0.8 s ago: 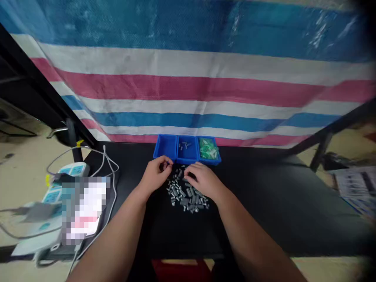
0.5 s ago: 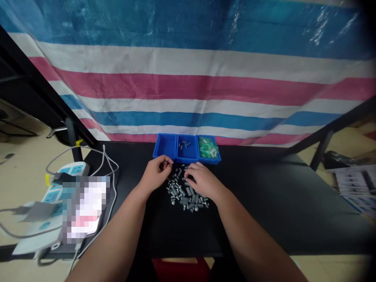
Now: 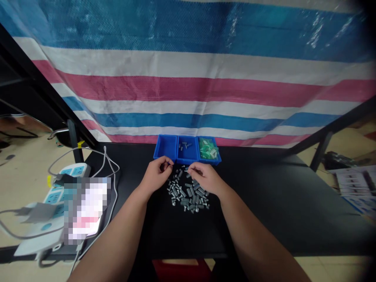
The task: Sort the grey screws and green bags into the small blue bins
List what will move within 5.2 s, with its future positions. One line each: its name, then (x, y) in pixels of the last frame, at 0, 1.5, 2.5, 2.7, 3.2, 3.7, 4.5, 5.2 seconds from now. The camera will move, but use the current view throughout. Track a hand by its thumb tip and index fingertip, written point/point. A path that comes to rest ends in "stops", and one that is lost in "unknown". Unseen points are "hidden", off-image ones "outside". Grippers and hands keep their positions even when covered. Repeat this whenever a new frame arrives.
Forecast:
grey metal screw: hidden hidden (191, 174) (191, 169) (190, 156) stops
right hand: (190, 169)/(189, 173) (192, 173)/(193, 173) (189, 175)/(191, 173) (192, 164)/(194, 156) (192, 174)/(189, 171) (190, 177)/(190, 176) (189, 185)/(188, 184) (190, 180)/(189, 182)

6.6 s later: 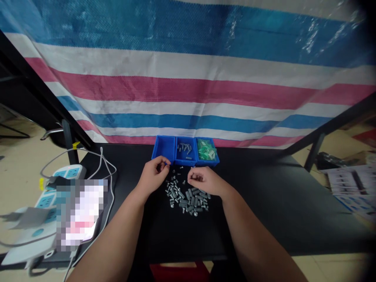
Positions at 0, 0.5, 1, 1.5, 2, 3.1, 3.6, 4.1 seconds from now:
right hand: (187, 179)/(188, 180) (195, 192)/(192, 190) (191, 182)/(189, 181) (195, 164)/(193, 154) (193, 189)/(194, 187) (191, 199)/(185, 193) (192, 192)/(191, 191) (190, 170)/(189, 165)

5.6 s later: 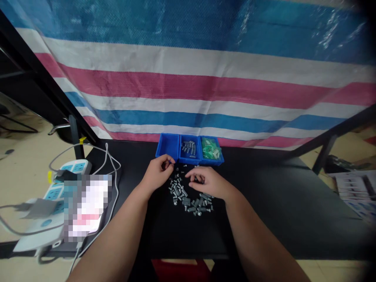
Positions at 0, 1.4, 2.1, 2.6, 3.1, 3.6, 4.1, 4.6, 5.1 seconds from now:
right hand: (190, 185)/(186, 178) (192, 189)/(192, 184) (191, 184)/(192, 180) (193, 173)/(195, 173) (192, 189)/(192, 190) (189, 185)/(185, 184) (191, 175)/(192, 176) (203, 178)/(205, 179) (195, 175)/(194, 173)

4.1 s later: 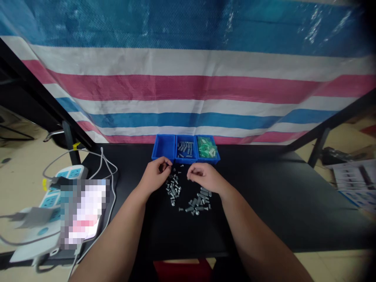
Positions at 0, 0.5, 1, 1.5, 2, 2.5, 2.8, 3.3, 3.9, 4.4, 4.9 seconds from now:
grey metal screw: hidden hidden hidden hidden (197, 174) (190, 177) (190, 151) hidden hidden hidden hidden
right hand: (187, 175)/(189, 176) (200, 177)/(202, 178) (191, 174)/(190, 173) (194, 161)/(195, 153) (198, 175)/(197, 174) (191, 179)/(191, 177) (192, 163)/(193, 154) (206, 185)/(206, 180) (192, 178)/(189, 177) (189, 181)/(191, 178) (194, 161)/(197, 156)

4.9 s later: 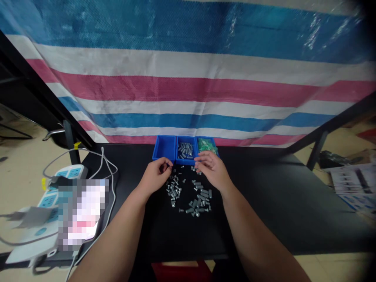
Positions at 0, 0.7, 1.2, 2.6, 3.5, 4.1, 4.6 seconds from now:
grey metal screw: hidden hidden hidden hidden (193, 187) (190, 182) (190, 158)
right hand: (195, 162)/(198, 157) (201, 187)/(200, 181) (195, 181)/(193, 178) (195, 180)/(193, 179) (196, 165)/(199, 163) (193, 183)/(192, 183) (193, 166)/(194, 161)

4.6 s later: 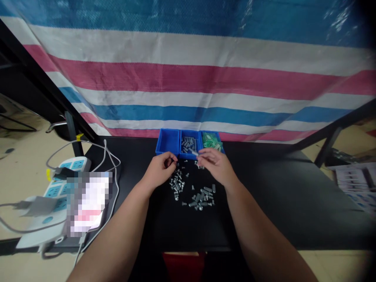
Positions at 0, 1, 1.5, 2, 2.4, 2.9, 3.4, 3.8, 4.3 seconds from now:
grey metal screw: hidden hidden (206, 189) (199, 183) (198, 182) (198, 182) (196, 163) hidden hidden
right hand: (198, 161)/(198, 156) (198, 172)/(200, 173) (201, 179)/(201, 175) (202, 184)/(199, 180) (198, 171)/(194, 170) (198, 172)/(197, 168) (196, 168)/(195, 164) (199, 160)/(200, 156) (203, 195)/(199, 193)

